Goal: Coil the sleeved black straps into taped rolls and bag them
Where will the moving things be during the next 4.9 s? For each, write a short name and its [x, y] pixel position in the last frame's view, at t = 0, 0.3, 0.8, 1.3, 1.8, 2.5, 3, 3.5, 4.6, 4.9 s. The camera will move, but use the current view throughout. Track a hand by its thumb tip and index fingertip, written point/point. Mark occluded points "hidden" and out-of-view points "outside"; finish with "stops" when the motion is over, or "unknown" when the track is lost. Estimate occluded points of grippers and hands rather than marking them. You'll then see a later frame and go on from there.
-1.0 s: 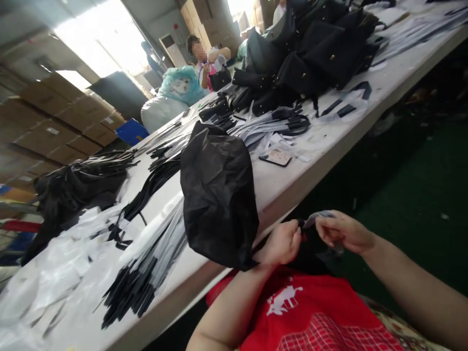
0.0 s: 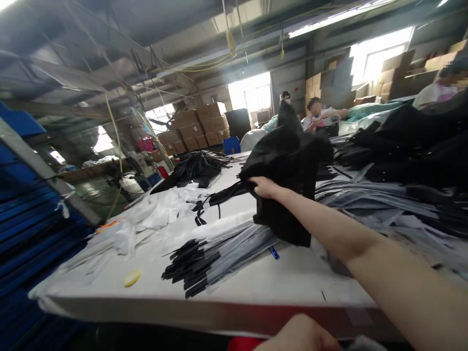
black strap in translucent sleeve: [355, 303] [315, 265] [319, 253] [310, 259] [312, 259] [308, 257] [293, 278] [302, 295] outside outside
black fabric bag with green logo: [287, 175] [268, 209] [274, 206] [276, 211] [266, 206] stops
phone in pale pink case: [401, 243] [401, 243] [401, 243] [397, 241] [393, 240] [302, 212] [245, 214] stops
right hand: [257, 191]/[247, 183] [242, 210]/[243, 212] [272, 215]/[272, 201] [313, 206]/[310, 207] [387, 246]/[402, 237] [302, 217]/[304, 217] [241, 215]/[245, 214] [312, 311]/[299, 288] outside outside

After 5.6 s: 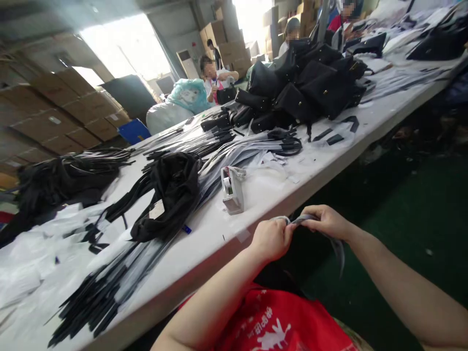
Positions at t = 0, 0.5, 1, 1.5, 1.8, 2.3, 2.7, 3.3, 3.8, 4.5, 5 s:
black strap in translucent sleeve: [301, 219] [270, 237] [241, 234] [243, 227] [235, 224] [240, 244] [236, 245] [256, 278] [250, 275] [251, 275] [251, 279]
left hand: [293, 225]/[290, 235] [265, 218]/[268, 223] [226, 207]/[243, 216] [230, 213]/[241, 236] [221, 205]/[234, 211] [231, 235]/[233, 225] [225, 232]/[232, 236] [249, 270]/[255, 267] [244, 264]/[253, 271] stops
right hand: [302, 224]/[303, 225] [275, 250]/[274, 268] [242, 263]/[244, 270] [251, 223]/[257, 230] [239, 217]/[237, 231] [239, 249]/[244, 246] [233, 250]/[238, 246] [249, 276]/[256, 278] [291, 181]/[292, 180] [295, 183]/[298, 187] [301, 182]/[301, 184]

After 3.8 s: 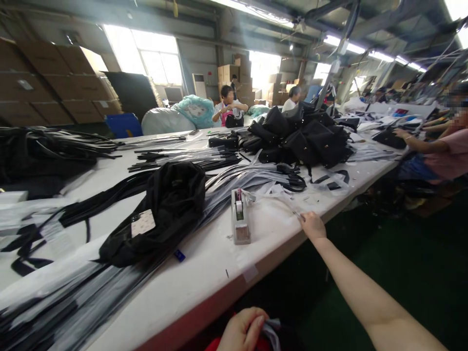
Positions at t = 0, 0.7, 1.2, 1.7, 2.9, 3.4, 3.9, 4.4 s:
black strap in translucent sleeve: [271, 331] [272, 333] [273, 339] [272, 340] [274, 342] [274, 337] [271, 339] [270, 342]
thin white paper strip: [294, 209] [295, 214] [301, 213] [296, 217] [265, 233] [260, 230] stops
right hand: [300, 217]/[300, 216] [304, 220]/[306, 224] [311, 220]/[309, 222] [303, 220]/[303, 222] [270, 243]/[271, 239] [268, 238]/[269, 240] [269, 237]/[270, 242] [269, 236]/[271, 238]

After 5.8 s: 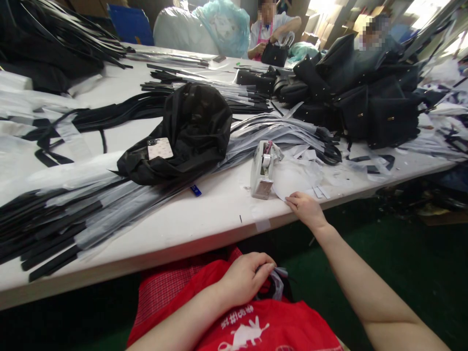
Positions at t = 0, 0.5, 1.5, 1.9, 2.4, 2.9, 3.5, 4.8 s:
left hand: [274, 265]/[276, 273] [274, 265]/[277, 273] [274, 264]/[276, 271] [275, 264]/[277, 271] [273, 264]/[276, 271] [273, 267]/[276, 274] [275, 272]/[276, 277] [269, 255]/[277, 272]
right hand: [286, 201]/[284, 201] [287, 200]/[285, 203] [285, 197]/[282, 199] [285, 197]/[283, 200] [285, 198]/[285, 196] [287, 193]/[286, 191] [299, 178]/[301, 187] [280, 289]/[290, 298]

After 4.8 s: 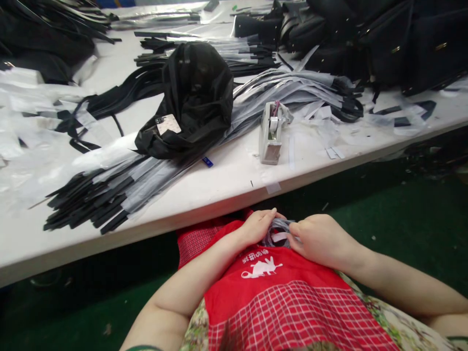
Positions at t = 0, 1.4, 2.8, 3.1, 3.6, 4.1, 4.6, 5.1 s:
black strap in translucent sleeve: [278, 232] [280, 236] [278, 239] [271, 238] [266, 217] [264, 224] [252, 203] [248, 205]
white paper band: [280, 236] [282, 216] [279, 231] [274, 228] [267, 221] [267, 228] [253, 208] [251, 209]
left hand: [278, 209]/[286, 223] [285, 224]/[280, 232] [286, 238]/[278, 233] [277, 226]/[278, 228] [273, 222]/[265, 216] [271, 228]/[265, 222] [253, 210]/[251, 201] [250, 211]/[247, 202]
right hand: [288, 234]/[297, 240] [277, 203]/[279, 214] [278, 227]/[277, 229] [284, 234]/[266, 223] [282, 147]/[278, 148] [273, 151]/[273, 158] [262, 199]/[265, 207] [251, 213]/[261, 220]

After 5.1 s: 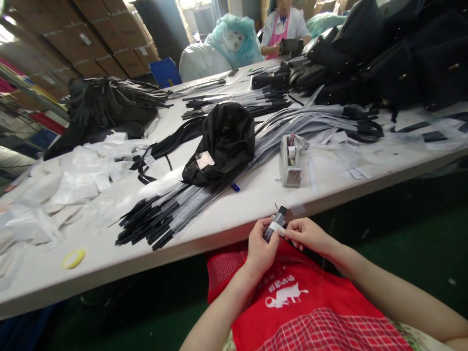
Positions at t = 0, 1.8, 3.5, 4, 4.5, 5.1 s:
black strap in translucent sleeve: [275, 225] [227, 133] stops
left hand: [277, 230]/[274, 222] [274, 226]/[277, 211] unknown
right hand: [279, 232]/[289, 240] [289, 228]/[290, 235] [327, 173]/[300, 179] unknown

